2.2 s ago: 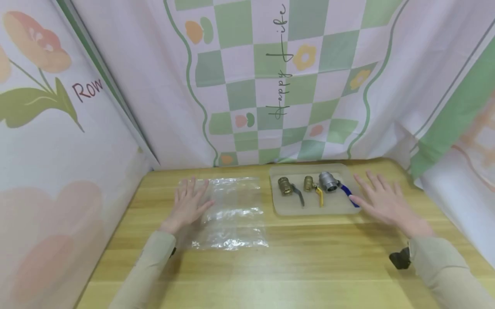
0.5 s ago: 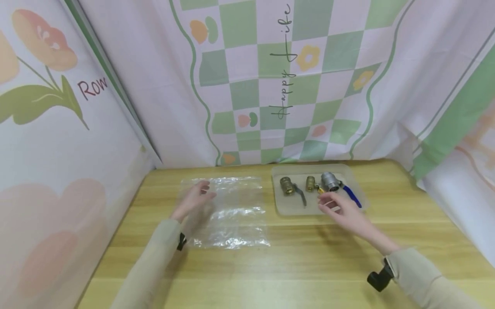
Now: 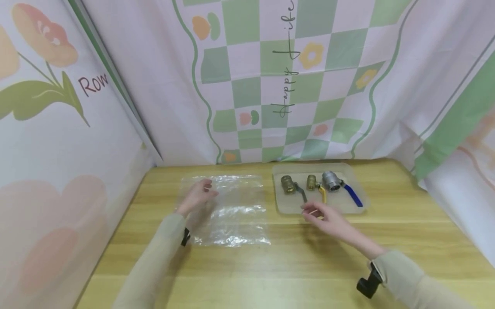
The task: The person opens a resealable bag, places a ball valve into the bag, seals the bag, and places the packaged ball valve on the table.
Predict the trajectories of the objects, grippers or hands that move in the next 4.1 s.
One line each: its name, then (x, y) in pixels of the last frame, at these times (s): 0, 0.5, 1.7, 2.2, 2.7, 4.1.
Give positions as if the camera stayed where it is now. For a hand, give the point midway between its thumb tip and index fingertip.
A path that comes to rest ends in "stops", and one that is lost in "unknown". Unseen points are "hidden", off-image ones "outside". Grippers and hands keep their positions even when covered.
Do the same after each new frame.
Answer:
clear resealable plastic bag: (233, 210) (233, 210) (233, 210) (234, 210) (235, 210) (243, 230)
left hand: (224, 187) (226, 187) (224, 186) (227, 188) (228, 193) (233, 201)
right hand: (313, 212) (298, 223) (283, 229) (280, 229) (280, 231) (279, 235)

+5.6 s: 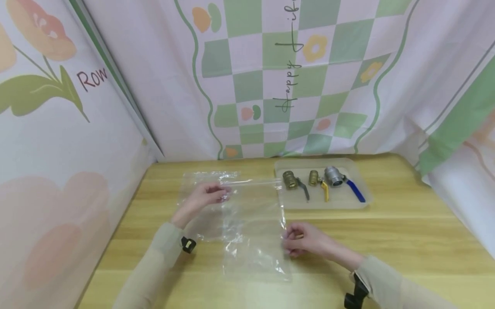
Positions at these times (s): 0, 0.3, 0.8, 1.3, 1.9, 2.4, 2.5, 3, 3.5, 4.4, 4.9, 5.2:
clear resealable plastic bag: (254, 230) (262, 232) (272, 239) (279, 248) stops
left hand: (238, 192) (245, 194) (254, 204) (261, 217) (263, 219) (263, 220) (263, 220) (268, 217) (268, 219) (270, 220) stops
right hand: (294, 243) (300, 246) (312, 254) (321, 255) (325, 221) (323, 217) (322, 217) (320, 220) stops

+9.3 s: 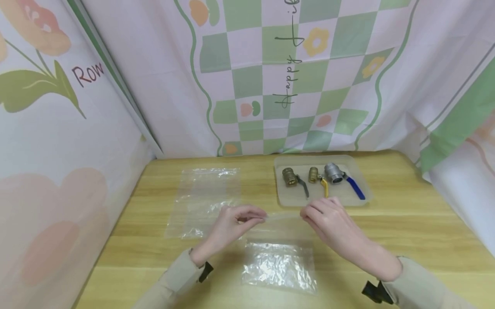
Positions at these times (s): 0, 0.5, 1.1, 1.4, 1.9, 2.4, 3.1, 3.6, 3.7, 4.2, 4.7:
left hand: (274, 219) (275, 221) (282, 219) (287, 223) (289, 227) (291, 228) (290, 225) (289, 221) (289, 222) (293, 227) (294, 229)
right hand: (312, 217) (310, 219) (305, 222) (305, 222) (304, 225) (305, 226) (306, 224) (307, 221) (306, 221) (303, 224) (303, 228)

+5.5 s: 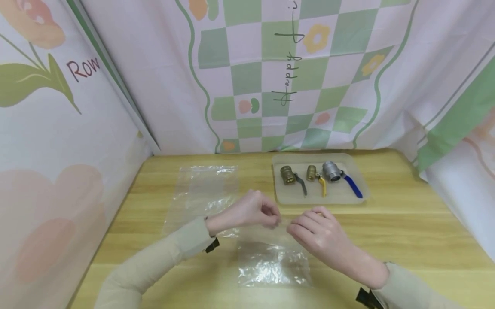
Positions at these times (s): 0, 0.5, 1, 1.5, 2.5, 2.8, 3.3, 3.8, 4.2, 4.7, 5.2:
left hand: (290, 223) (288, 221) (288, 218) (285, 216) (280, 223) (278, 224) (278, 221) (284, 228) (285, 227) (282, 230) (282, 231)

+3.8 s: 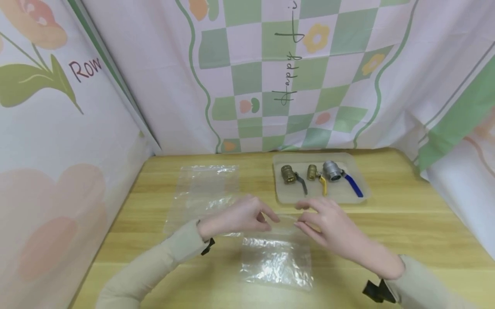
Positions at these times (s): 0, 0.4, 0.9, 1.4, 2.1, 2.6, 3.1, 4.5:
right hand: (306, 225) (307, 229) (307, 230) (307, 231) (311, 230) (312, 230) (312, 229) (332, 194)

